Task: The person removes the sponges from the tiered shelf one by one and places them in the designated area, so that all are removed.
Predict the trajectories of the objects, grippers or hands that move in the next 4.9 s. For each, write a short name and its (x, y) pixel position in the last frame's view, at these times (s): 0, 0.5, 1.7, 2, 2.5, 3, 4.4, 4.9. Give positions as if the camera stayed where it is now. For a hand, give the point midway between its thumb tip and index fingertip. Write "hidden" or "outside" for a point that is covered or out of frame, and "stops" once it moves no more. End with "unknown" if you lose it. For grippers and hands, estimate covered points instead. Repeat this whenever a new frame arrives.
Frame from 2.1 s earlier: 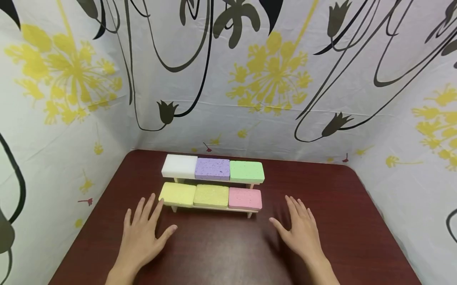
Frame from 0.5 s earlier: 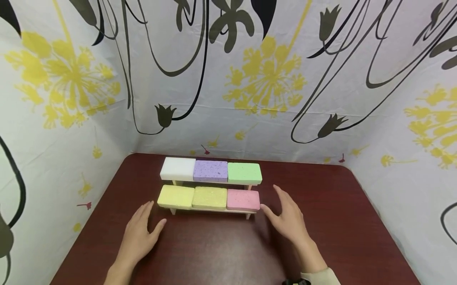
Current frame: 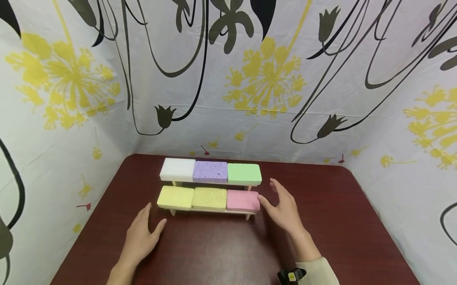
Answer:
green sponge: (244, 173) (244, 173) (244, 173) (244, 173) (244, 173) (245, 173) (274, 174) (276, 178)
right hand: (269, 188) (267, 184) (261, 178) (261, 176) (257, 174) (258, 173) (287, 175) (289, 180)

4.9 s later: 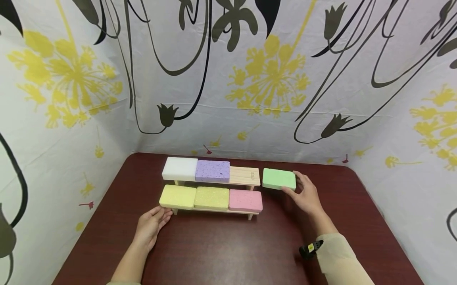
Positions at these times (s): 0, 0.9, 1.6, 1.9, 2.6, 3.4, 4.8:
green sponge: (279, 179) (277, 186) stops
right hand: (292, 180) (289, 185) (287, 178) (281, 174) (264, 170) (246, 169) (230, 169)

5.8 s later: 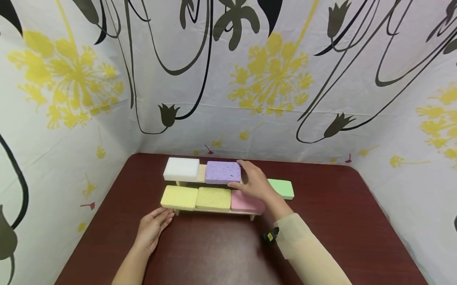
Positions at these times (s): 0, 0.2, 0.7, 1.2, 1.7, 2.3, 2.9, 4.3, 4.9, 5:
purple sponge: (224, 173) (228, 174) (241, 177) (254, 176) (265, 177) (279, 180) (294, 183) (316, 189) (311, 191) (310, 192)
right hand: (237, 172) (241, 174) (254, 177) (267, 178) (277, 179) (291, 182) (306, 185) (327, 190) stops

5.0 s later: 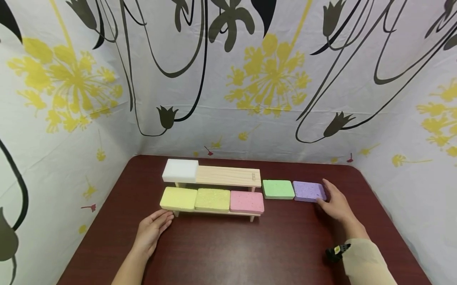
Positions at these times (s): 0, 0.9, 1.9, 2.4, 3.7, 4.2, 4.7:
right hand: (324, 189) (281, 174) (237, 171) (224, 170) (199, 167) (194, 167) (194, 168)

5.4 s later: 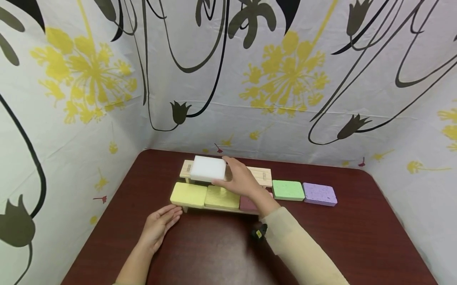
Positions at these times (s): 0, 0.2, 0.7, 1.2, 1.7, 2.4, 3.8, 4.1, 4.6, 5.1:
white sponge: (208, 169) (213, 169) (225, 172) (235, 175) (250, 178) (269, 181) (301, 192) (304, 198) (300, 211) (303, 212)
right hand: (221, 168) (226, 169) (238, 171) (247, 175) (261, 179) (277, 183) (309, 194) (309, 199) (306, 210) (307, 211)

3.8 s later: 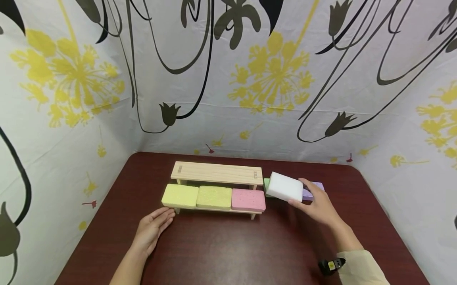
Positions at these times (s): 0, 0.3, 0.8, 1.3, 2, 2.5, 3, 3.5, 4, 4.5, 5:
white sponge: (285, 188) (287, 193) (284, 206) (286, 206) (294, 202) stops
right hand: (298, 191) (299, 196) (296, 206) (297, 208) (288, 204) (283, 200) (277, 198) (268, 198) (262, 200) (261, 200) (268, 201)

